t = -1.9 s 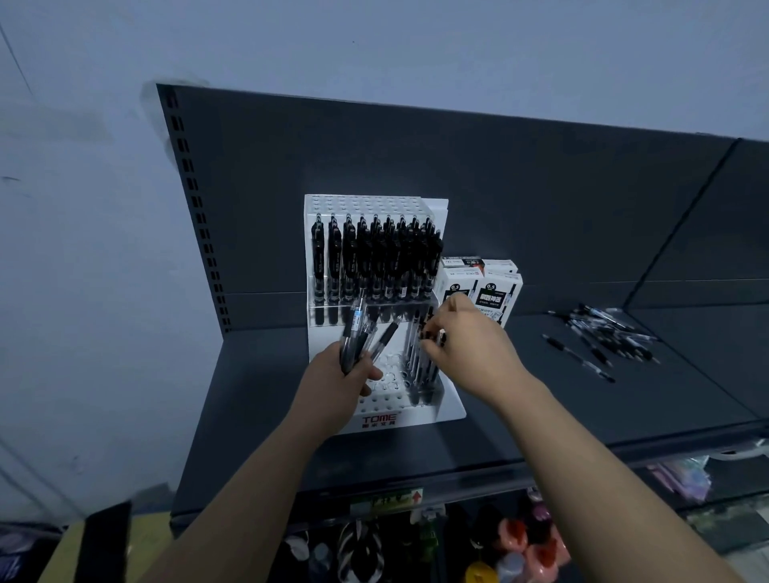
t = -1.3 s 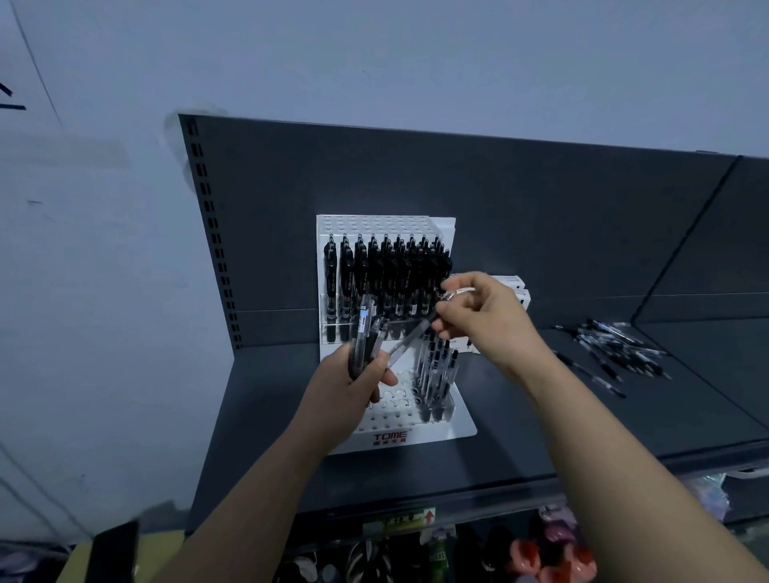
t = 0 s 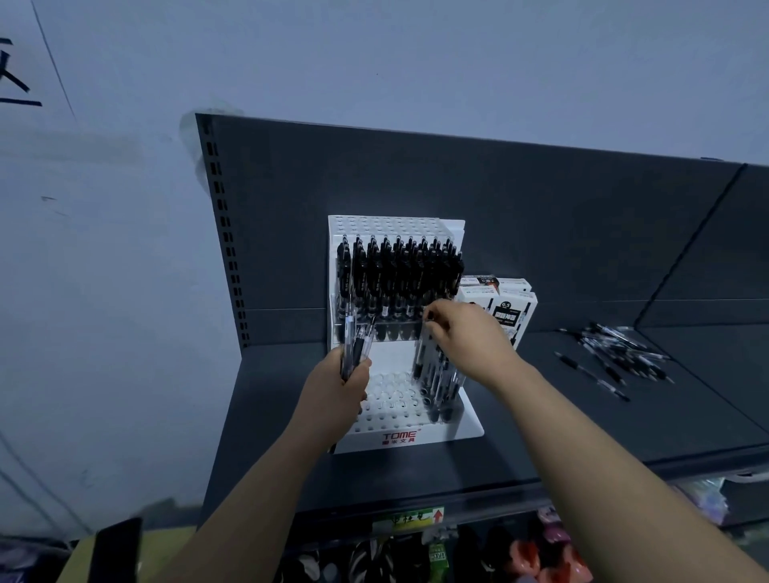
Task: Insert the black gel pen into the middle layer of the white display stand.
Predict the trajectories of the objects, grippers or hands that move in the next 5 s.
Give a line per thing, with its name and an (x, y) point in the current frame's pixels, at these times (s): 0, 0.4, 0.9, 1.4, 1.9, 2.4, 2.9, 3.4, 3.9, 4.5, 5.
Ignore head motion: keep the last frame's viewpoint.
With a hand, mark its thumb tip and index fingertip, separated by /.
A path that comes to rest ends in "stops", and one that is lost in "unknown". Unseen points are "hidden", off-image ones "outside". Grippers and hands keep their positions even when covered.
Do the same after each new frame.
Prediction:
bunch of black gel pens: (353, 346) (353, 347) (366, 333) (358, 344) (362, 349) (382, 352) (357, 349) (372, 354) (375, 356) (362, 295) (363, 341)
black gel pen: hidden hidden (400, 346) (425, 343) (419, 367) hidden hidden hidden hidden hidden hidden
black gel pen: hidden hidden hidden hidden hidden (400, 365) (436, 358) (428, 373) hidden hidden hidden
black gel pen: hidden hidden hidden hidden hidden hidden hidden hidden (424, 334) (404, 321) (445, 347)
left hand: (366, 358)/(359, 373) (369, 366)/(368, 371) (384, 351)/(383, 356) (372, 354)/(363, 375) (374, 359)/(365, 380) (400, 359)/(403, 365) (366, 364)/(360, 382) (381, 360)/(399, 368) (391, 365)/(402, 387) (376, 308)/(390, 304) (371, 353)/(370, 369)
right hand: (432, 318)/(430, 322) (426, 325)/(418, 326) (422, 313)/(415, 303) (436, 307)/(424, 302) (429, 340)/(420, 343) (406, 339)/(410, 341) (444, 325)/(444, 327) (433, 346)/(429, 342) (447, 312)/(453, 318) (416, 336)/(409, 338) (444, 337)/(441, 323)

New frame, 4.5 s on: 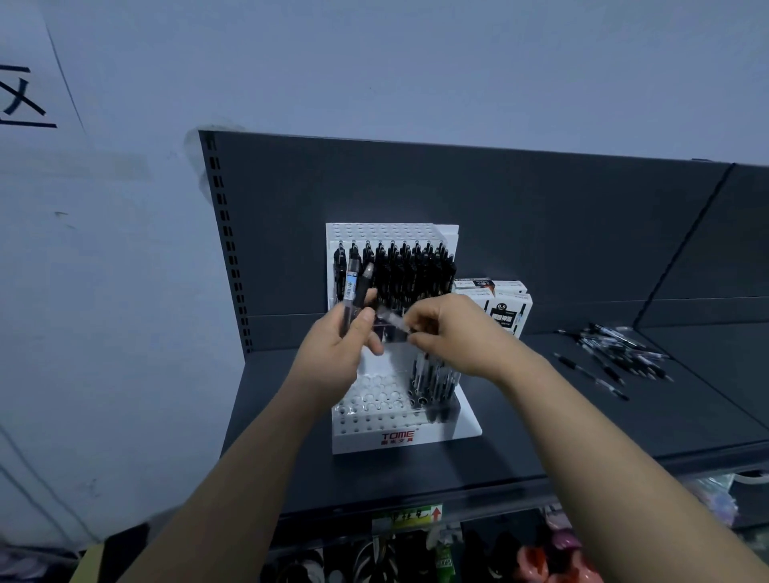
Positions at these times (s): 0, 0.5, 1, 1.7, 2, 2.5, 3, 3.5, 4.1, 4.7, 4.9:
bunch of black gel pens: (356, 297) (359, 342) (359, 345) (358, 345) (373, 351) (366, 344) hidden hidden hidden hidden hidden
black gel pen: (396, 321) (438, 346) (431, 351) (427, 371) (425, 379) hidden hidden hidden hidden hidden hidden
black gel pen: hidden hidden hidden hidden hidden (405, 333) (359, 302) (414, 334) (405, 348) hidden hidden
black gel pen: hidden hidden hidden hidden hidden hidden (320, 290) (338, 333) (356, 343) (390, 335) (394, 333)
left hand: (369, 308)/(382, 305) (366, 353)/(366, 369) (365, 356)/(372, 372) (360, 362)/(366, 380) (370, 362)/(383, 369) (376, 357)/(385, 372) (348, 300)/(352, 305) (348, 335)/(334, 370) (352, 356)/(356, 365) (383, 352)/(389, 347) (385, 353)/(389, 343)
right hand: (409, 336)/(402, 337) (437, 336)/(433, 323) (433, 332)/(433, 331) (429, 346)/(435, 358) (427, 354)/(420, 354) (431, 306)/(429, 303) (369, 307)/(363, 300) (411, 304)/(423, 318) (408, 320)/(404, 319) (393, 313)/(393, 307) (404, 320)/(407, 312)

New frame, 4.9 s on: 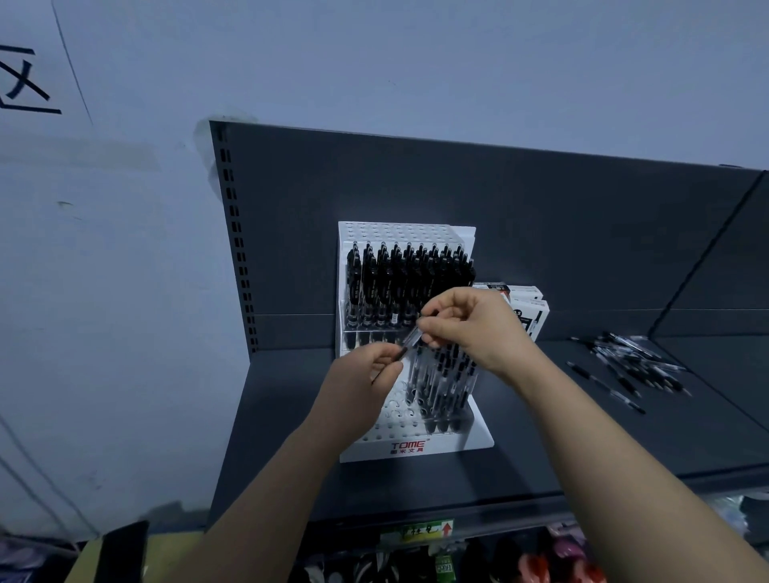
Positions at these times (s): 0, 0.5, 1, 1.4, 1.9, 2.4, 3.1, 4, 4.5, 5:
black gel pen: (410, 341) (427, 349) (416, 372) (417, 374) hidden hidden hidden hidden hidden hidden
bunch of black gel pens: hidden hidden hidden hidden hidden hidden (625, 376) (614, 363) (647, 378) (622, 369)
left hand: (399, 361)/(403, 350) (383, 393)/(373, 378) (383, 399)/(375, 381) (385, 396)/(377, 378) (451, 379)/(435, 368) (660, 399)/(631, 372) (622, 373)/(600, 367) (617, 373)/(594, 359) (638, 356)/(642, 365) (620, 351)/(622, 355)
right hand: (421, 327)/(424, 319) (428, 322)/(435, 323) (416, 338)/(410, 347) (422, 344)/(422, 348) (506, 356)/(505, 340) (701, 409)/(692, 393) (680, 361)/(669, 366) (670, 361)/(663, 364) (659, 357)/(647, 352) (622, 340)/(618, 348)

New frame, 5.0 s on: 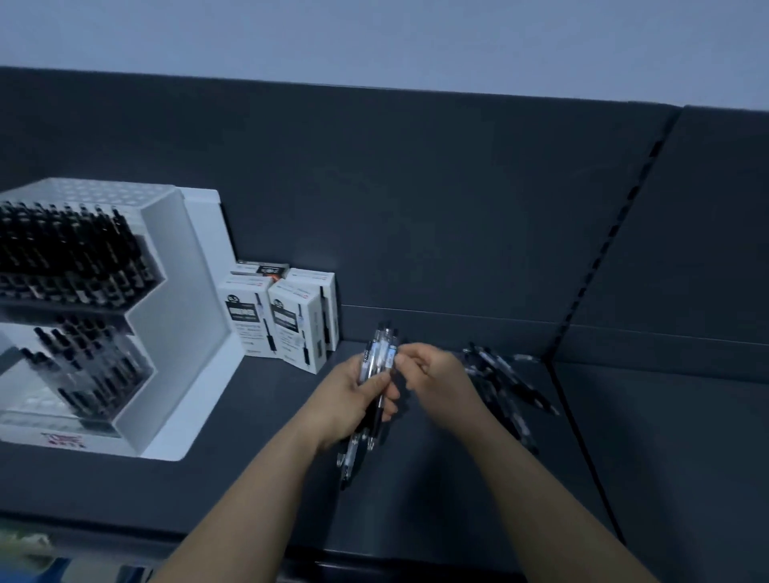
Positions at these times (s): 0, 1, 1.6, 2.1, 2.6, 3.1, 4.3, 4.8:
bunch of black gel pens: (369, 397) outside outside outside outside outside outside outside
black gel pen: hidden (108, 347) outside (14, 370) (27, 366) hidden hidden hidden
black gel pen: hidden hidden hidden hidden hidden outside (9, 377) outside
left hand: (387, 372)/(391, 377) (22, 375)/(27, 385) outside outside outside outside outside outside
right hand: (397, 357)/(390, 368) (129, 299)/(133, 299) outside (13, 340)/(34, 343) (29, 342)/(47, 348) outside (5, 345)/(36, 357) outside/(5, 308)

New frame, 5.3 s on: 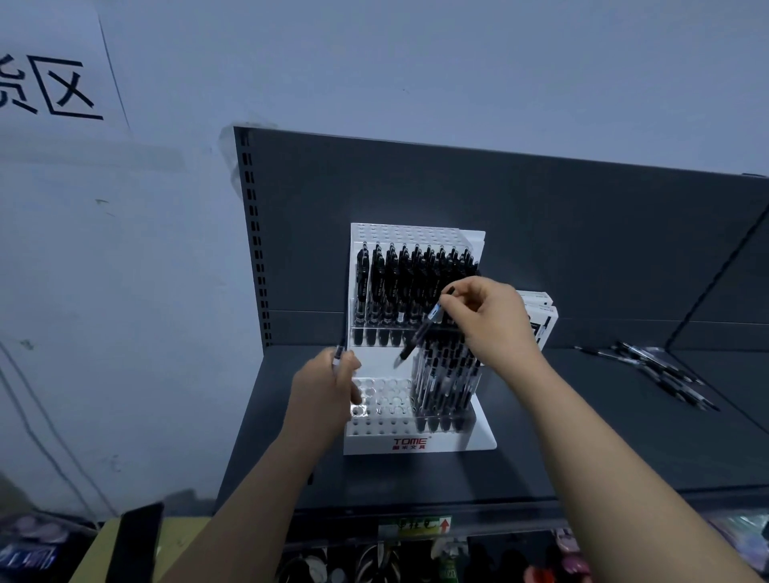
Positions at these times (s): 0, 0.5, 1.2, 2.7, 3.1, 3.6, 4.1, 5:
bunch of black gel pens: (334, 379) (347, 383) (351, 367) hidden hidden hidden hidden hidden
black gel pen: (423, 328) (416, 339) (408, 366) hidden hidden hidden hidden hidden
black gel pen: hidden hidden hidden (437, 324) (421, 359) (411, 365) hidden hidden
black gel pen: hidden hidden hidden (347, 341) (342, 348) (339, 349) (377, 349) (416, 379)
left hand: (348, 352)/(354, 372) (361, 360)/(365, 356) (366, 349)/(375, 355) (346, 337)/(366, 349) (343, 343)/(359, 362) (339, 359)/(348, 360) (377, 361)/(375, 353) (367, 386)/(359, 373)
right hand: (442, 295)/(439, 300) (419, 308)/(426, 318) (412, 331)/(415, 337) (438, 306)/(441, 308) (422, 328)/(417, 317) (419, 330)/(416, 343) (403, 327)/(398, 320) (415, 352)/(416, 351)

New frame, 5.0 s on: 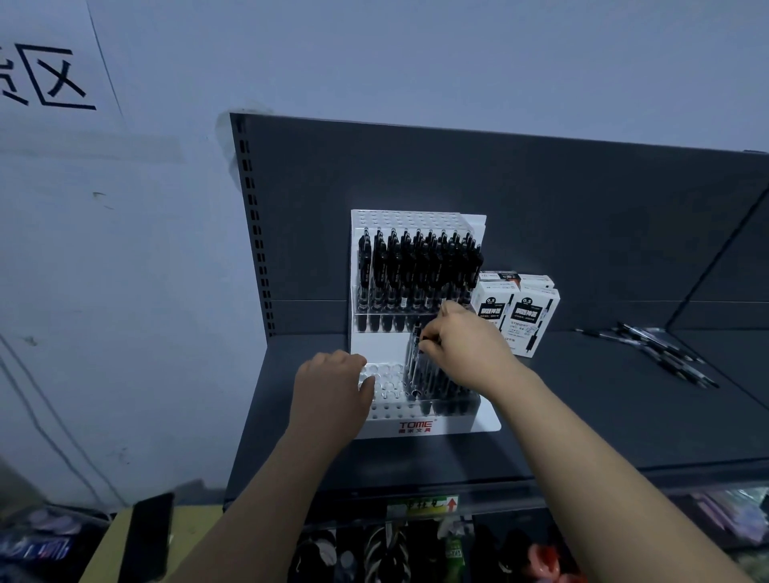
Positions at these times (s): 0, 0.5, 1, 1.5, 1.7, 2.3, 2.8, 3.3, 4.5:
pile of black gel pens: (663, 352) (663, 352) (663, 352) (663, 352) (663, 352) (662, 358) (671, 361) (664, 367) (629, 356)
black gel pen: hidden hidden hidden hidden hidden (651, 329) (651, 329) (651, 328) (667, 318)
left hand: (372, 371)/(364, 359) (396, 365)/(386, 357) (582, 359)/(561, 354) (665, 367)/(646, 355) (640, 347)/(629, 339) (613, 346)/(610, 338) (671, 346)/(635, 348) (688, 353)/(631, 342) (652, 338)/(641, 339)
right hand: (419, 336)/(420, 335) (464, 319)/(466, 299) (632, 358)/(628, 338) (729, 381)/(724, 380) (712, 357)/(706, 359) (677, 349)/(668, 347) (696, 355)/(685, 366) (686, 333)/(668, 329) (674, 301)/(665, 297)

